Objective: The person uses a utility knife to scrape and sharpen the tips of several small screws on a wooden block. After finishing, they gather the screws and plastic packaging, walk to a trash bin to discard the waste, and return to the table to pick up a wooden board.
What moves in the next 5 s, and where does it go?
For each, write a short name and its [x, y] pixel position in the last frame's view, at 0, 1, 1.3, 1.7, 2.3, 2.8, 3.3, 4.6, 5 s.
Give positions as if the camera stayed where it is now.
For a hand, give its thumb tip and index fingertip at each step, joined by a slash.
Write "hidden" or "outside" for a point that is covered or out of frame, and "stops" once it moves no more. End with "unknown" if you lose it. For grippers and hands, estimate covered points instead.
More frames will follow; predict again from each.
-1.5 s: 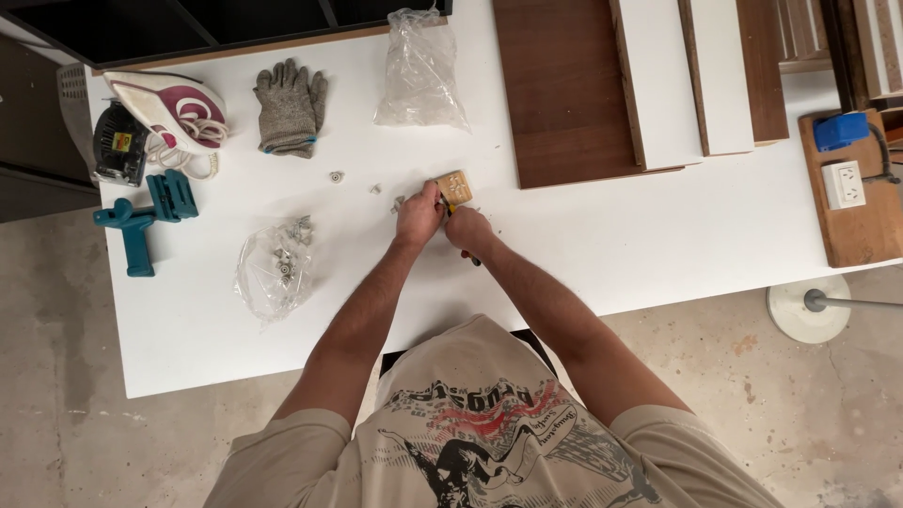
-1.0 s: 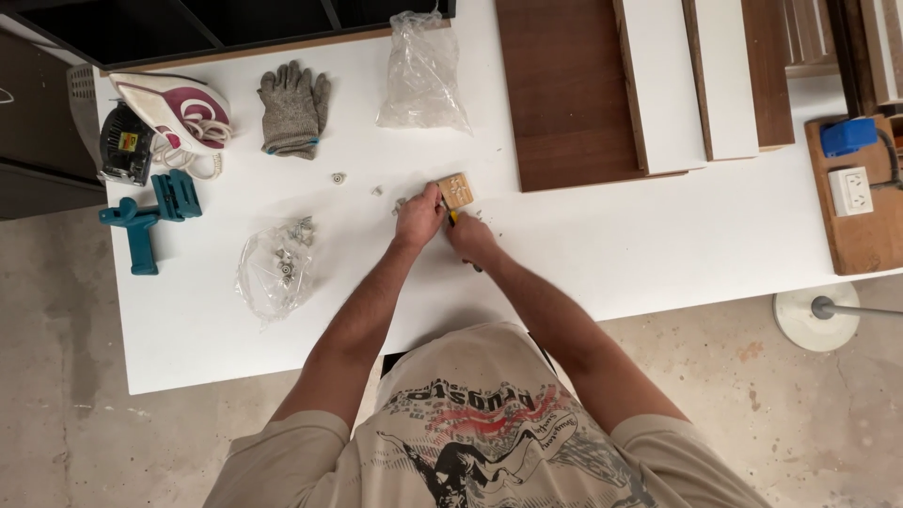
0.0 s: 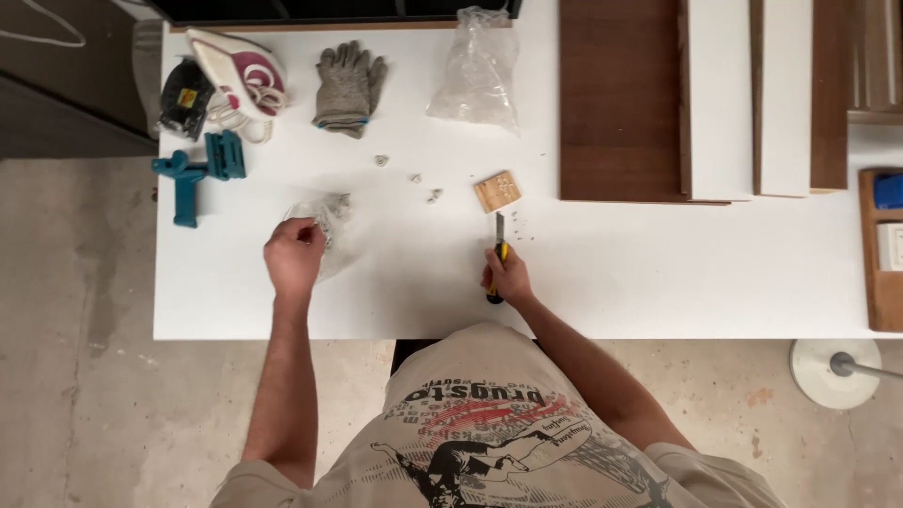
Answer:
yellow and black utility knife: [498, 260] [520, 238] [524, 212] [498, 230] [494, 227] [495, 231] [501, 232] [495, 247] [490, 232]
small metal screw: [432, 198] [438, 208] [482, 200] [481, 205] [482, 205] [483, 206] [443, 196] hidden hidden
small metal screw: [437, 192] [437, 192] [437, 192] [437, 192] [437, 192] [437, 192] hidden [447, 196] [468, 203]
left hand: [313, 230]/[311, 223] [439, 209]/[438, 201] [482, 203]/[482, 196] [475, 204]/[476, 203] [477, 206]/[475, 210] [479, 203]/[477, 208] [438, 207]/[443, 195] [454, 201]/[447, 192] [471, 207]/[472, 202]
right hand: [488, 248]/[490, 265] [514, 225]/[513, 240] [514, 200]/[517, 210] [487, 230]/[499, 235] [483, 229]/[493, 234] [480, 229]/[489, 237] [486, 227]/[499, 232] [483, 237]/[486, 250] [476, 223]/[485, 236]

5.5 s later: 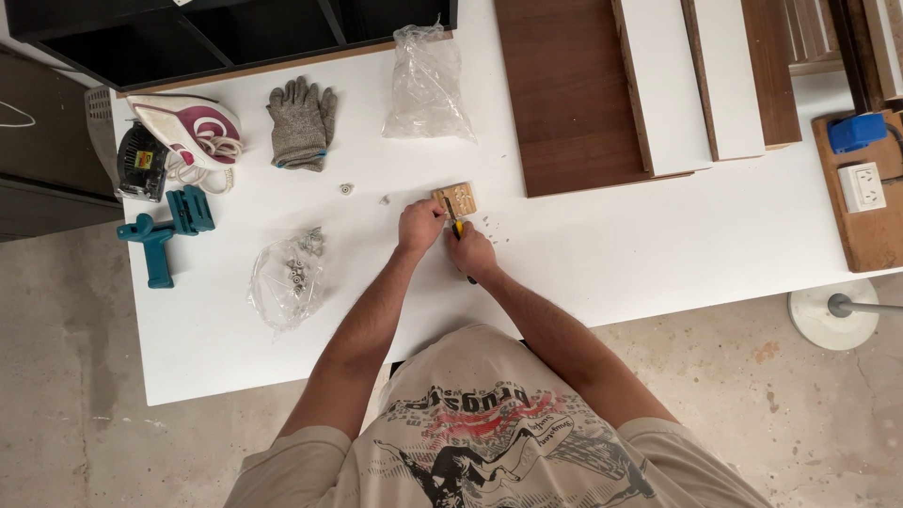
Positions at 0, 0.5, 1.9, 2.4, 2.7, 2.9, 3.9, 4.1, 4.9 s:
small metal screw: [446, 214] [446, 216] [452, 215] [404, 221] [274, 287] hidden hidden hidden hidden
small metal screw: [384, 199] [384, 199] [384, 199] [384, 199] [384, 199] [384, 199] [442, 207] stops
left hand: [444, 216]/[443, 213] [444, 215]/[445, 214] [447, 213]/[447, 216] [403, 227]/[405, 218] [278, 284]/[278, 280] [286, 284]/[289, 278] [447, 213]/[441, 206] stops

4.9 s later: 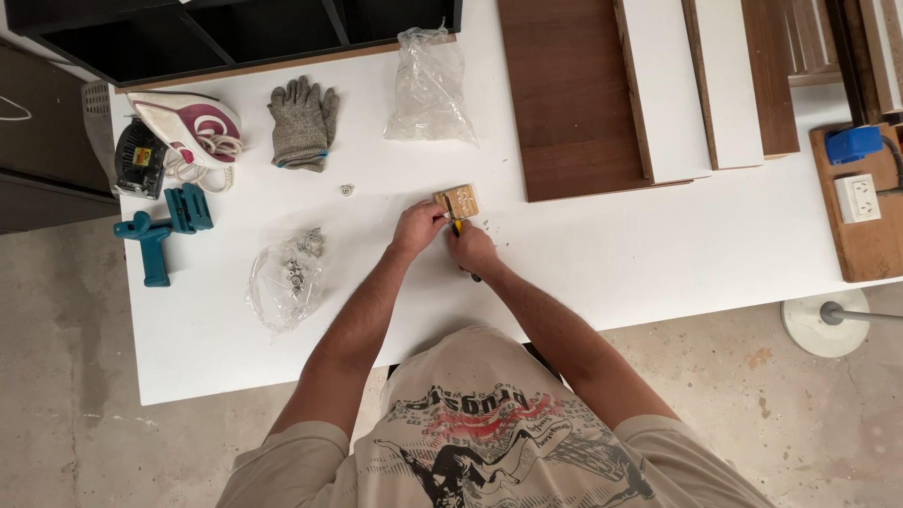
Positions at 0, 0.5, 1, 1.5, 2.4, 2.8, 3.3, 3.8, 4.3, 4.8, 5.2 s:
small metal screw: [446, 216] [439, 216] [448, 212] [450, 213] [379, 235] [284, 279] hidden hidden hidden hidden hidden
small metal screw: [346, 189] [346, 189] [346, 189] [346, 189] [346, 189] [346, 189] [344, 189] [400, 201] [442, 209] stops
left hand: [446, 220]/[445, 212] [441, 219]/[438, 212] [453, 219]/[446, 212] [451, 222]/[448, 214] [384, 243]/[372, 228] [281, 287]/[284, 277] [348, 198]/[340, 183] [406, 207]/[402, 192] [444, 214]/[442, 204] stops

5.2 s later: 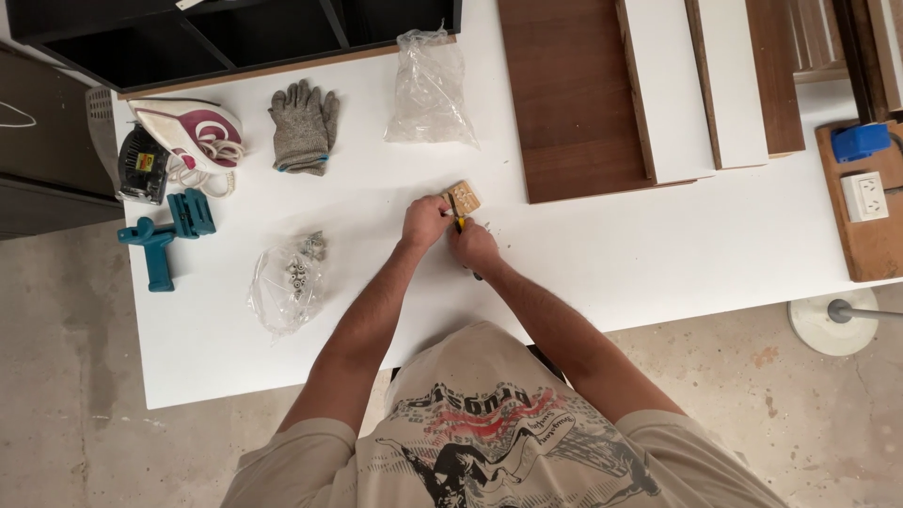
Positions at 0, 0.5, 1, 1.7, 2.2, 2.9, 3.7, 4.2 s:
yellow and black utility knife: [463, 233] [469, 238] [466, 238] [467, 234] [466, 232] [476, 241] [486, 283] [491, 283]
small metal screw: [447, 212] [445, 210] [450, 209] [454, 210] [451, 211] [441, 219] [264, 290] hidden
left hand: [448, 217]/[449, 209] [446, 212]/[444, 205] [453, 217]/[445, 209] [452, 213]/[449, 209] [453, 213]/[451, 210] [441, 219]/[440, 210] [277, 284]/[271, 279] [305, 287]/[304, 272]
right hand: [452, 230]/[464, 235] [454, 236]/[467, 243] [453, 233]/[467, 240] [456, 231]/[469, 235] [455, 233]/[467, 237] [466, 237]/[471, 247] [485, 253]/[477, 276] [490, 255]/[482, 275]

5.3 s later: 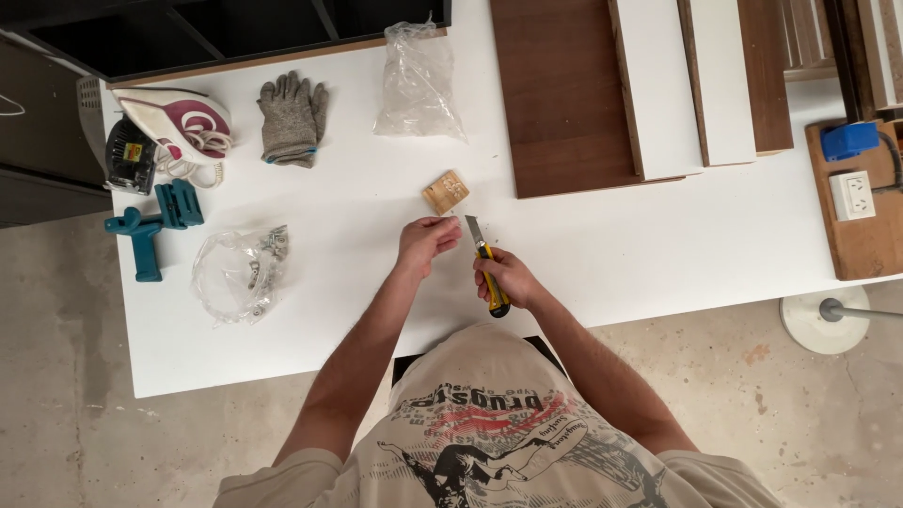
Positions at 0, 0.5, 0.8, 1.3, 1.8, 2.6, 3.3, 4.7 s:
yellow and black utility knife: [488, 271] [496, 261] [488, 257] [425, 265] [324, 242] stops
small wooden block: [444, 192] [444, 192] [444, 192] [444, 192] [444, 192] [447, 194] [445, 199] [336, 167]
left hand: [458, 217]/[453, 222] [439, 214]/[435, 220] [447, 254]/[442, 261] [441, 287]/[442, 285] [344, 262]/[314, 270] [433, 207]/[426, 194] [449, 211]/[438, 201] [427, 189]/[419, 169]
right hand: [474, 263]/[473, 267] [486, 244]/[480, 259] [482, 242]/[474, 249] [435, 272]/[424, 258] [511, 255]/[511, 253] [500, 255]/[502, 255] [454, 201]/[447, 188] [505, 241]/[509, 212]

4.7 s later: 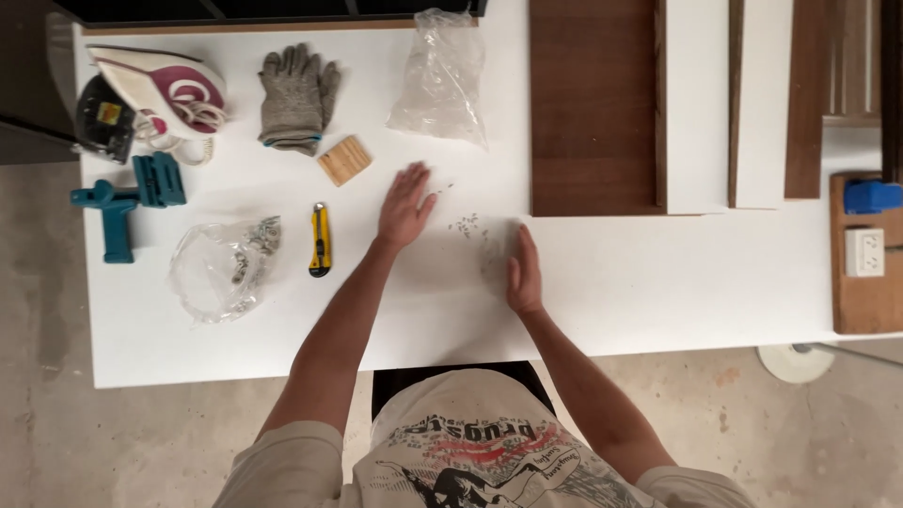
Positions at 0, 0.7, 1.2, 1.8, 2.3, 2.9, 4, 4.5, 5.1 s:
empty clear plastic bag: [440, 83] [440, 83] [440, 83] [440, 83] [440, 83] [440, 83] [427, 149] [653, 454] [646, 433]
bunch of small gray shavings: [470, 227] [479, 255] [518, 303] [489, 290] [466, 286] [472, 363] hidden hidden hidden
left hand: [436, 194]/[429, 171] [403, 241]/[400, 217] [469, 245]/[473, 226] [461, 303]/[465, 285] [451, 359]/[467, 363] [473, 343]/[496, 352] [377, 342]/[366, 375] [544, 350]/[525, 376] [517, 369]/[510, 391]
right hand: [513, 260]/[520, 229] [498, 241]/[487, 219] [534, 293]/[525, 263] [512, 276]/[498, 255] [454, 252]/[431, 267] [466, 341]/[448, 358] [438, 152]/[456, 143] [648, 456]/[658, 449] [644, 378]/[641, 364]

